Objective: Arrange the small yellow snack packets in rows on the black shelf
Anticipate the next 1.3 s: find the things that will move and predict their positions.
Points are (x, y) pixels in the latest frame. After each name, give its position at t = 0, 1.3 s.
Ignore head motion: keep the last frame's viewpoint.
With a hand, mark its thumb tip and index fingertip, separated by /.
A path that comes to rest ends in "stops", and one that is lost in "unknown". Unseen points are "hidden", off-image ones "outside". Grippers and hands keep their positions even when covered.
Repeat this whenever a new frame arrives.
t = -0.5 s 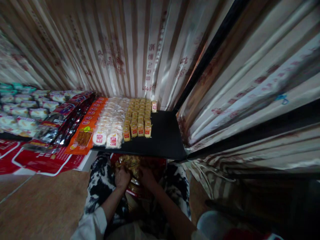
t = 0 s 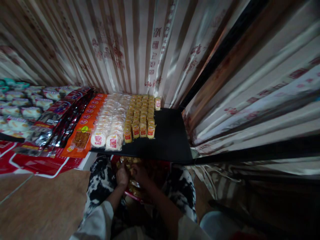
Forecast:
right hand: (134, 171)/(131, 166) (152, 174)/(148, 166)

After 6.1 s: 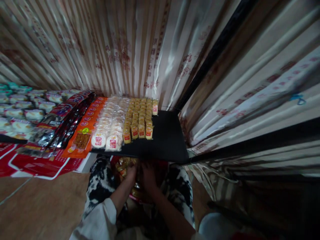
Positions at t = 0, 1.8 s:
left hand: (138, 164)/(138, 163) (149, 172)/(148, 164)
right hand: (142, 170)/(139, 164) (160, 176)/(161, 168)

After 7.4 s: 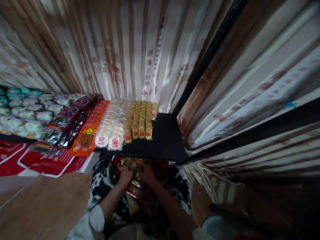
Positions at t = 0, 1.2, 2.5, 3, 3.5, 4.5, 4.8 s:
small yellow snack packet: hidden (165, 136) (156, 116) stops
left hand: (134, 167)/(134, 164) (162, 137)/(162, 131) unknown
right hand: (140, 169)/(135, 163) (167, 140)/(165, 137) (157, 121)/(155, 117) (158, 120)/(158, 117) (161, 135)/(160, 130) (140, 183)/(137, 184) (140, 186)/(138, 186)

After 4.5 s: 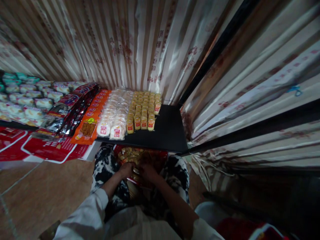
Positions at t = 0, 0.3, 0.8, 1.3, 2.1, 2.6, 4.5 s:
small yellow snack packet: hidden hidden (142, 161) (154, 155) (162, 145) (166, 134) (158, 112)
left hand: (132, 172)/(137, 170) (132, 169)/(135, 168) (137, 155)/(136, 158) (148, 152)/(147, 153) (155, 142)/(157, 145) (166, 131)/(165, 129) (162, 120)/(160, 116)
right hand: (141, 171)/(138, 172) (141, 174)/(140, 174) (148, 167)/(145, 159) (163, 156)/(161, 149) (170, 147)/(167, 146) (170, 138)/(168, 131) (161, 112)/(162, 107)

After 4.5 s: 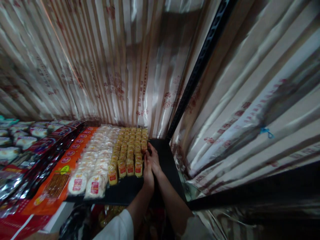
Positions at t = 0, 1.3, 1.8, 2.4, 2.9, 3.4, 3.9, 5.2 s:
small yellow snack packet: hidden hidden hidden (121, 228) (123, 230) (132, 223) (148, 188) (144, 154)
left hand: (149, 161)/(147, 155) (114, 239)/(117, 231) (118, 231)/(122, 221) (111, 234)/(117, 225) (114, 234)/(120, 239) (126, 222)/(128, 221) (147, 191)/(144, 178) (149, 169)/(147, 162)
right hand: (147, 151)/(148, 144) (127, 237)/(123, 228) (129, 235)/(126, 232) (134, 233)/(130, 221) outside/(128, 227) (139, 232)/(135, 222) (153, 194)/(151, 184) (148, 162)/(147, 154)

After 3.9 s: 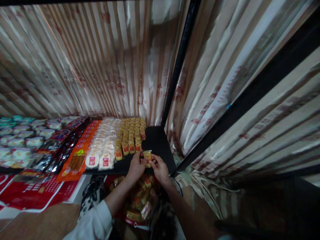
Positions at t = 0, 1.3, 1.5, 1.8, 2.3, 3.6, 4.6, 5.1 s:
small yellow snack packet: (147, 158) (143, 137) stops
small yellow snack packet: hidden hidden hidden hidden hidden hidden (147, 156) (146, 142)
left hand: (145, 158)/(144, 151) (147, 146)/(145, 142) (147, 150)/(146, 145) (142, 171)/(143, 162) (127, 195)/(128, 194) (125, 194)/(129, 186) (142, 160)/(145, 154) (148, 152)/(146, 147)
right hand: (151, 161)/(149, 156) (146, 142)/(146, 137) (146, 144)/(147, 139) (144, 160)/(142, 155) (137, 193)/(133, 189) (137, 193)/(133, 186) (149, 161)/(147, 156) (148, 147)/(147, 144)

